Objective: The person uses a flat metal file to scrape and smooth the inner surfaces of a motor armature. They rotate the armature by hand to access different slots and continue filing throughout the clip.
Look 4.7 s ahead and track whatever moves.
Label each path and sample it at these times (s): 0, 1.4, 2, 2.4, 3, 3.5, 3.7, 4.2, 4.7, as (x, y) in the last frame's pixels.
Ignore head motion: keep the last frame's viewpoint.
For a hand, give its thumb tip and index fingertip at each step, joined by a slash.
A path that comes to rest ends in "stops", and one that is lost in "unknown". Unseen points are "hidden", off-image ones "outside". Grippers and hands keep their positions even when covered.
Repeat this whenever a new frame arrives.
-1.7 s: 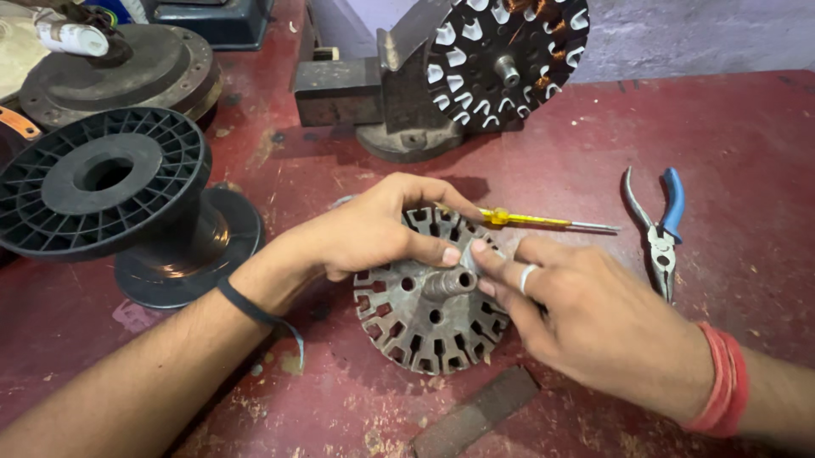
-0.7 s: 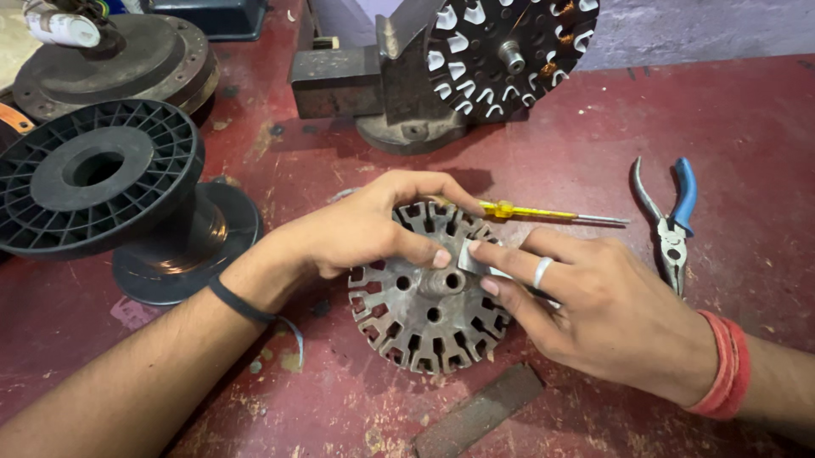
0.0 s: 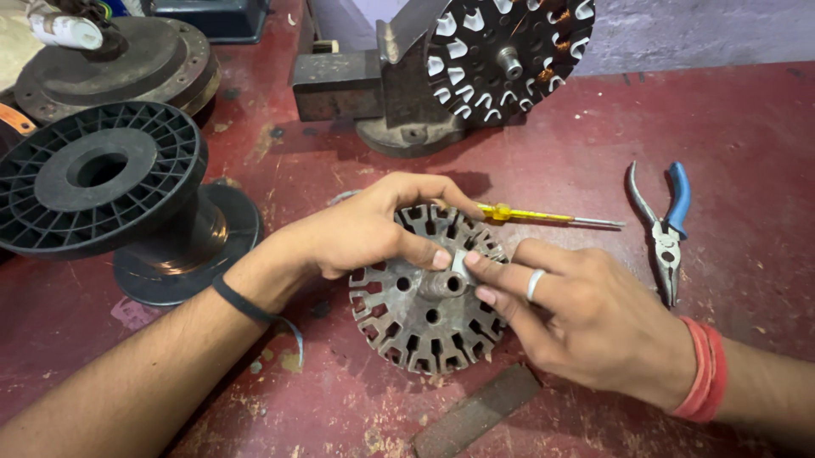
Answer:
flat gray metal file blade: (499, 280) (504, 268) (503, 264) (502, 270) (502, 294) (509, 271) (510, 279) (510, 269) (526, 236)
left hand: (446, 268)/(477, 223) (446, 269)/(477, 220) (449, 268)/(479, 220) (448, 266)/(477, 219) (447, 269)/(476, 220) (439, 267)/(474, 221) (442, 265)/(477, 217) (453, 265)/(483, 220) (465, 267)/(476, 221)
right hand: (488, 296)/(466, 261) (506, 311)/(476, 253) (500, 303)/(481, 252) (501, 306)/(484, 248) (487, 314)/(467, 267) (483, 280)/(463, 246) (488, 295)/(467, 260) (482, 280)/(474, 238) (512, 239)/(523, 209)

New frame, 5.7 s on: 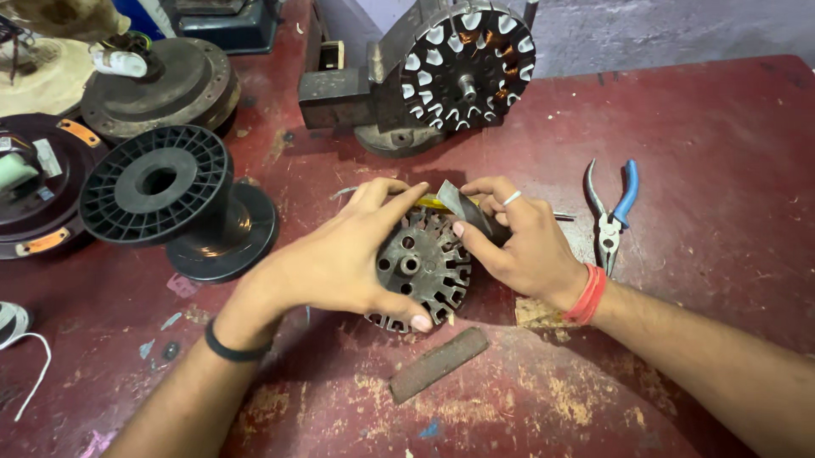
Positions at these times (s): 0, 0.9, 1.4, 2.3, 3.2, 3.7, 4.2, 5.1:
flat gray metal file blade: (474, 215) (487, 196) (479, 271) (465, 255) (459, 249) (458, 258) (463, 264) (470, 265)
left hand: (419, 325)/(418, 184) (445, 278)/(443, 196) (427, 308)/(450, 203) (436, 300)/(445, 212) stops
right hand: (460, 225)/(466, 190) (475, 201)/(477, 171) (457, 282)/(461, 249) (460, 270)/(455, 237) (453, 269)/(459, 247) (455, 273)/(451, 246) stops

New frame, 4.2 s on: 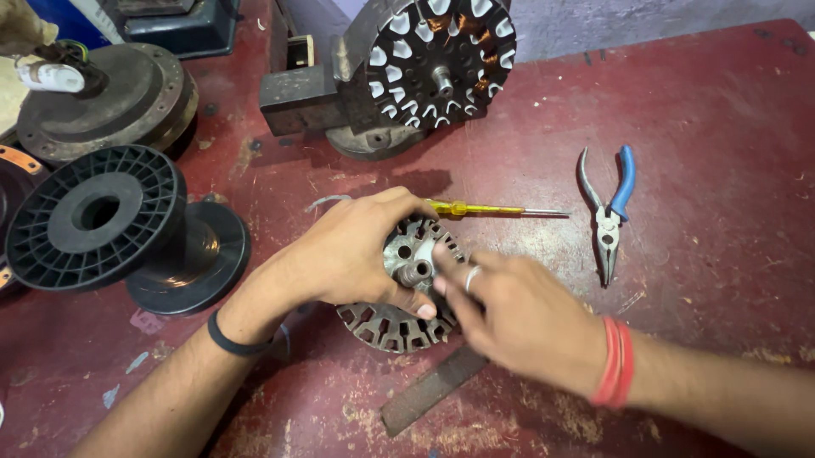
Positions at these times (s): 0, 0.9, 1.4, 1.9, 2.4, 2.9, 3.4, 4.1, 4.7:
flat gray metal file blade: (452, 276) (460, 277) (460, 287) (446, 273) (451, 259) (447, 270) (456, 267) (474, 239) (464, 320)
right hand: (443, 290)/(432, 254) (447, 286)/(437, 250) (443, 306)/(440, 265) (456, 289)/(433, 249) (455, 270)/(431, 235) (452, 279)/(432, 247) (464, 278)/(440, 240) (470, 254)/(456, 214) (481, 339)/(457, 323)

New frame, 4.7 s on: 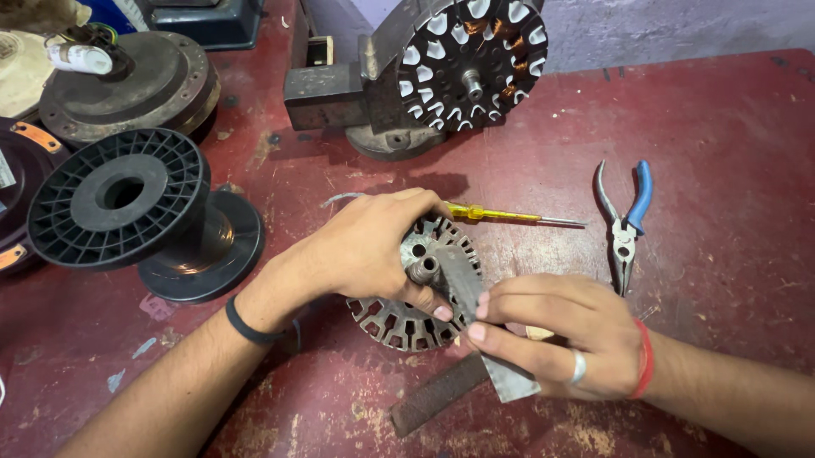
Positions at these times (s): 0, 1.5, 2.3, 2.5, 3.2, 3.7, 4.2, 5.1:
flat gray metal file blade: (485, 324) (495, 333) (494, 325) (495, 349) (513, 290) (511, 300) (511, 310) (508, 323)
right hand: (500, 345)/(480, 327) (460, 315)/(464, 280) (461, 309)/(461, 279) (455, 322)/(456, 296) (469, 283)/(481, 271) (467, 284)/(480, 276) (461, 289)/(474, 284) (456, 291)/(468, 292)

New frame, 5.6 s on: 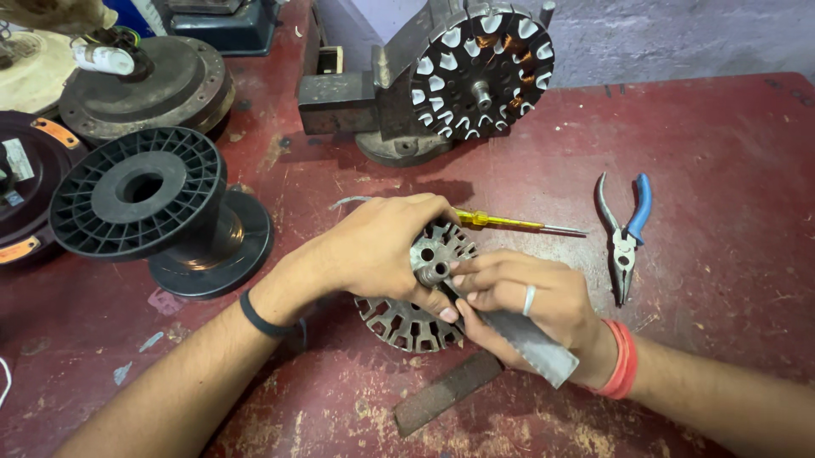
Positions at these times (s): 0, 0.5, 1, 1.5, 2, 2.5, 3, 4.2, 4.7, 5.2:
flat gray metal file blade: (512, 326) (513, 318) (517, 314) (516, 309) (517, 305) (523, 296) (523, 292) (538, 203) (519, 185) (508, 188)
left hand: (450, 321)/(448, 220) (449, 324)/(447, 223) (446, 327)/(445, 222) (446, 326)/(447, 222) (446, 327)/(447, 223) (446, 327)/(448, 225) (447, 326)/(450, 224) (443, 336)/(465, 221) (440, 324)/(466, 221) (446, 324)/(465, 231)
right hand: (462, 301)/(483, 296) (460, 294)/(476, 297) (464, 288)/(480, 292) (465, 286)/(480, 290) (471, 287)/(487, 287) (468, 275)/(485, 274) (471, 279)/(492, 277) (491, 230)/(490, 217) (501, 219)/(491, 219) (492, 231)/(491, 228)

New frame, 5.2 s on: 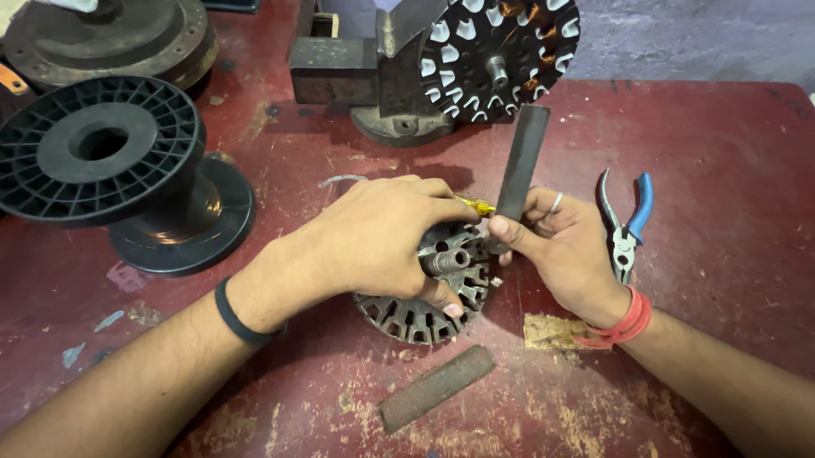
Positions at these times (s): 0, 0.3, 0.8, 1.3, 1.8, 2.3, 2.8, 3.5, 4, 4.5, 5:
flat gray metal file blade: (518, 178) (523, 169) (511, 171) (500, 171) (487, 185) (487, 186) (496, 182) (488, 188) (489, 191) (480, 195) (481, 216)
right hand: (498, 222)/(496, 218) (498, 222)/(496, 208) (492, 227)/(483, 220) (487, 227)/(481, 222) (479, 242)/(473, 235) (480, 245)/(476, 238) (488, 240)/(483, 237) (481, 240)/(478, 234) (483, 242)/(481, 240) (480, 245)/(482, 241) (488, 251)/(487, 251)

